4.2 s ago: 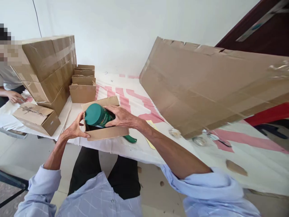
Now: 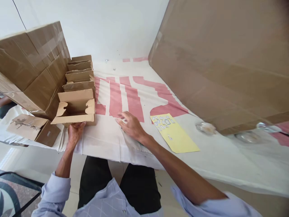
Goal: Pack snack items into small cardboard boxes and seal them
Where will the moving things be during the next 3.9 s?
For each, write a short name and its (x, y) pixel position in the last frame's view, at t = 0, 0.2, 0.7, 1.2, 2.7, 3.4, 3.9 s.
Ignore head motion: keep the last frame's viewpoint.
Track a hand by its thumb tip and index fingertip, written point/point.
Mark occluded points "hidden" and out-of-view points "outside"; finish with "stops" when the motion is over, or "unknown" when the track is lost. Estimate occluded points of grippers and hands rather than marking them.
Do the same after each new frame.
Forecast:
small cardboard box: (77, 110) (78, 105) (80, 88) (78, 83) stops
small cardboard box: (34, 130) (34, 130) (34, 130) (34, 130) (86, 135) (92, 136) (99, 139)
left hand: (85, 122)/(84, 127) (84, 117)/(82, 125) (85, 96)/(82, 103) (92, 99)/(89, 97) (103, 144)/(101, 118) (76, 142)/(67, 132) (83, 150)/(78, 128)
right hand: (115, 119)/(115, 117) (133, 132)/(134, 129) (136, 133)/(136, 131) (135, 134)/(135, 133) (133, 134)/(134, 134) (135, 136)/(135, 133) (136, 131)/(133, 129)

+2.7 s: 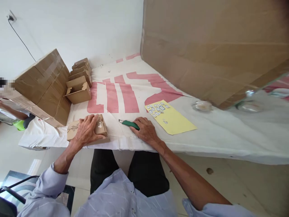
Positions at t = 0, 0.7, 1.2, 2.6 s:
green utility knife: (130, 124) (131, 124) (126, 118) (129, 121)
left hand: (101, 136)/(97, 115) (79, 136)/(73, 131) (85, 141)/(81, 126) (85, 140)/(82, 128)
right hand: (131, 126)/(132, 126) (132, 127)/(133, 125) (124, 120)/(124, 119) (112, 122)/(105, 116)

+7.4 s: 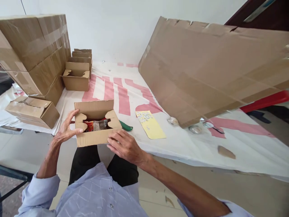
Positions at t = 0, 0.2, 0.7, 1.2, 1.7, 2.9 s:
small cardboard box: (96, 125) (96, 125) (104, 126) (103, 123) (104, 123) (108, 123)
red snack packet: (96, 125) (97, 125) (106, 126) hidden hidden hidden
left hand: (83, 129)/(80, 110) (86, 137)/(80, 110) (88, 146)/(80, 116) (92, 142)/(85, 116) (99, 141)/(93, 115) (103, 142)/(98, 115)
right hand: (109, 140)/(108, 143) (107, 139)/(106, 141) (116, 128)/(117, 134) (122, 122)/(122, 128) (102, 120)/(101, 123) (107, 118)/(108, 122)

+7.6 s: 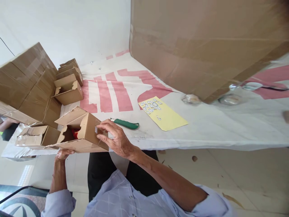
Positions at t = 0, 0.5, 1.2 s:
right hand: (97, 135)/(95, 130) (96, 132)/(98, 134) (98, 132)/(99, 135)

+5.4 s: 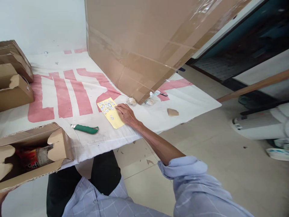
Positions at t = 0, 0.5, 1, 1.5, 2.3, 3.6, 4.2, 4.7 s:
red snack packet: hidden (50, 157) (42, 172) (55, 163) (5, 153) (19, 161) (28, 152) (21, 153)
right hand: (117, 110)/(113, 109) (91, 127)/(86, 126) (50, 164)/(50, 162) (63, 160)/(62, 158) (22, 160)/(29, 148) (33, 155)/(47, 133) (41, 145)/(51, 129) (34, 145)/(50, 128)

